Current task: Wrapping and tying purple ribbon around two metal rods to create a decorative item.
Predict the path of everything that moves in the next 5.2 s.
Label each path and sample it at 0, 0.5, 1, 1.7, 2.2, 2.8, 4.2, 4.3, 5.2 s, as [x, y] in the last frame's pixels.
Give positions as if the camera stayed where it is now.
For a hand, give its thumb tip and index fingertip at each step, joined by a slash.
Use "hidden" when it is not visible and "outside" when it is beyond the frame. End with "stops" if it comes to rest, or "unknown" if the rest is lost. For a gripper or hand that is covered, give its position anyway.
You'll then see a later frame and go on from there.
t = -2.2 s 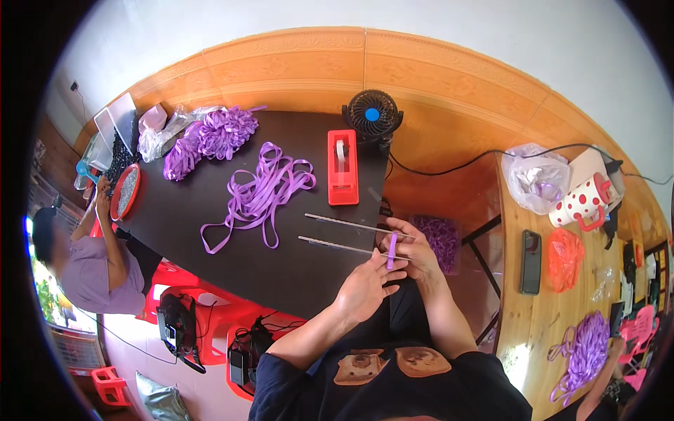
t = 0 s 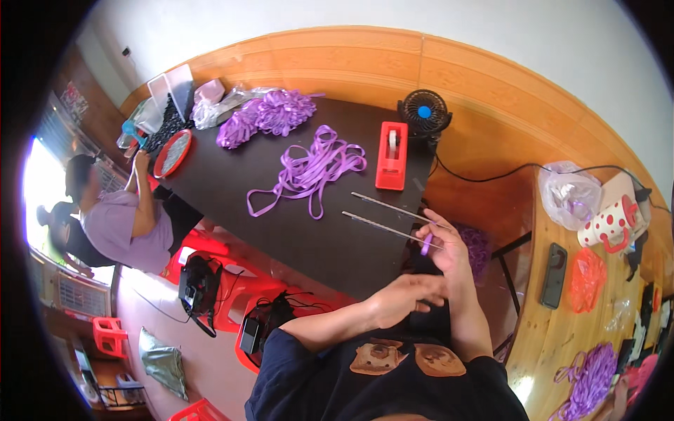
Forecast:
purple ribbon loop: hidden [328, 199] [348, 209] [366, 261] [403, 272] [416, 280] [428, 232] [427, 232] [413, 274]
left hand: [434, 284]/[447, 284] [325, 216]/[320, 209] [351, 248]/[350, 246] [334, 226]/[339, 219] [359, 247]/[359, 239] [411, 285]/[414, 271] [422, 249]/[425, 243] [423, 247]/[426, 241] [404, 320]/[405, 320]
right hand: [433, 225]/[426, 212] [487, 234]/[487, 229] [393, 270]/[385, 248] [404, 300]/[401, 294] [463, 283]/[459, 274] [426, 278]/[425, 269] [432, 220]/[433, 212] [428, 222]/[430, 213] [396, 307]/[392, 313]

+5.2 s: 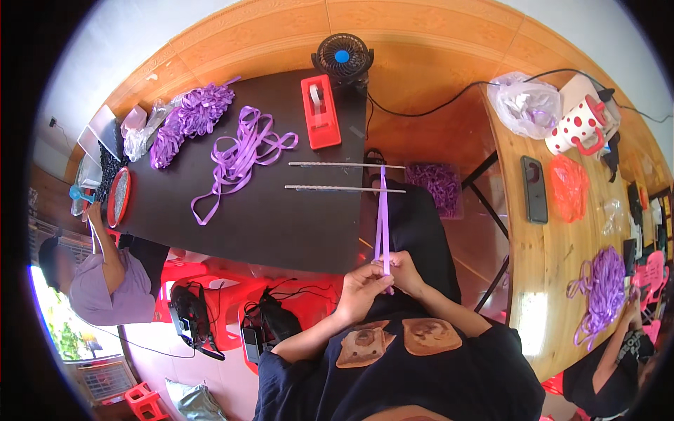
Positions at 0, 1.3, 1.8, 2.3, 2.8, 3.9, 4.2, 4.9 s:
left hand: [389, 279]/[390, 278] [376, 282]/[376, 281] [378, 286]/[376, 286] [359, 295]/[357, 288] [339, 274]/[338, 263] [381, 267]/[381, 263] [380, 259]/[381, 258] [378, 261]/[377, 258]
right hand: [378, 267]/[376, 274] [374, 289]/[376, 293] [375, 295]/[376, 298] [374, 263]/[378, 269] [378, 264]/[387, 267] [376, 288]/[384, 289] [372, 292]/[385, 290] [367, 297]/[388, 294]

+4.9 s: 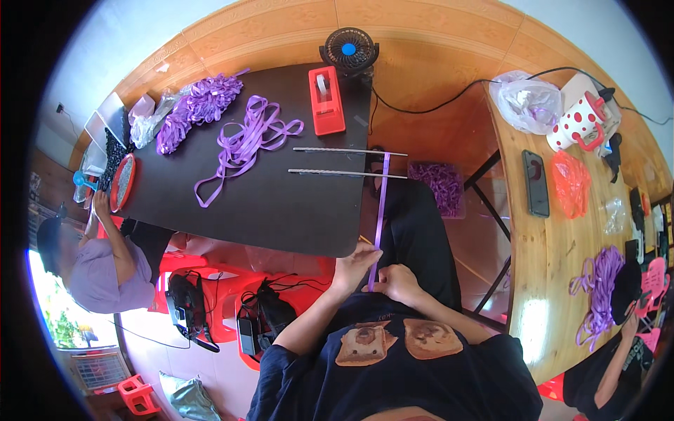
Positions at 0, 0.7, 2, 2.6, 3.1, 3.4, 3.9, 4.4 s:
purple ribbon loop: [380, 219] [383, 215] [384, 208] [426, 183] [431, 239] [415, 229] [413, 242] [411, 245]
left hand: [378, 252]/[377, 250] [379, 246]/[379, 244] [382, 246]/[376, 241] [405, 268]/[408, 252] [408, 238]/[415, 227] [403, 236]/[414, 232] [408, 237]/[417, 242] [405, 248]/[407, 251]
right hand: [366, 289]/[387, 287] [369, 283]/[372, 279] [379, 193]/[377, 191] [430, 190]/[431, 199] [436, 234]/[435, 245] [421, 239]/[413, 219] [414, 244]/[415, 234] [417, 246]/[414, 241]

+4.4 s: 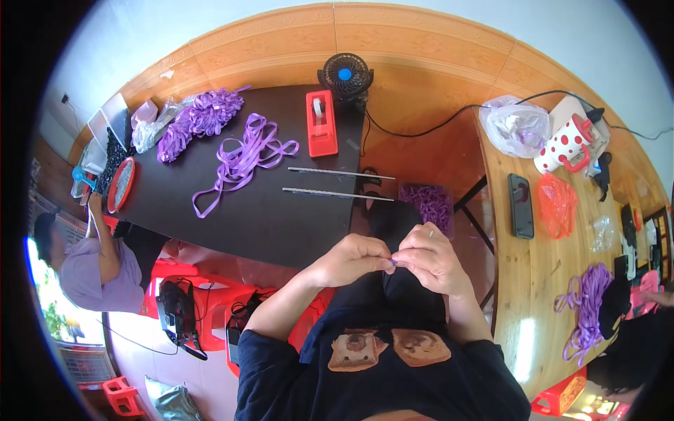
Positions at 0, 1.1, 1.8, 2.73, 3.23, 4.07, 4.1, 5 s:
purple ribbon loop: [395, 263] [405, 251] [389, 269] [384, 268] [398, 258] [387, 195] [389, 195] [371, 198]
left hand: [390, 266]/[392, 269] [380, 264]/[386, 259] [380, 268]/[387, 265] [381, 269]/[389, 262] [399, 259]/[406, 252] [385, 215]/[385, 210] [388, 216]/[388, 211] [370, 209]/[371, 203]
right hand: [401, 264]/[398, 259] [430, 231]/[424, 218] [394, 270]/[391, 262] [405, 261]/[398, 251] [414, 226]/[413, 221] [392, 175]/[389, 170] [394, 175]/[391, 171] [367, 185]/[365, 181]

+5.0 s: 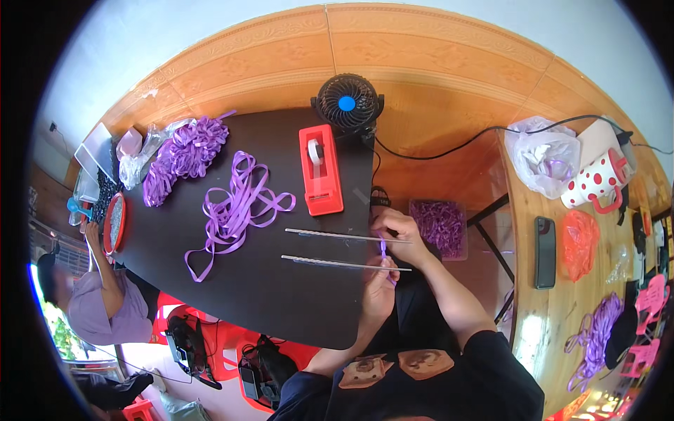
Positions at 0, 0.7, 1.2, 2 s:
purple ribbon loop: [383, 250] [382, 289] [376, 291] [376, 292]
left hand: [383, 265]/[384, 257] [388, 361]/[393, 355] [376, 338]/[378, 336] [373, 319]/[372, 317]
right hand: [378, 234]/[376, 230] [368, 312]/[369, 311] [372, 354]/[372, 352] [364, 356]/[373, 357]

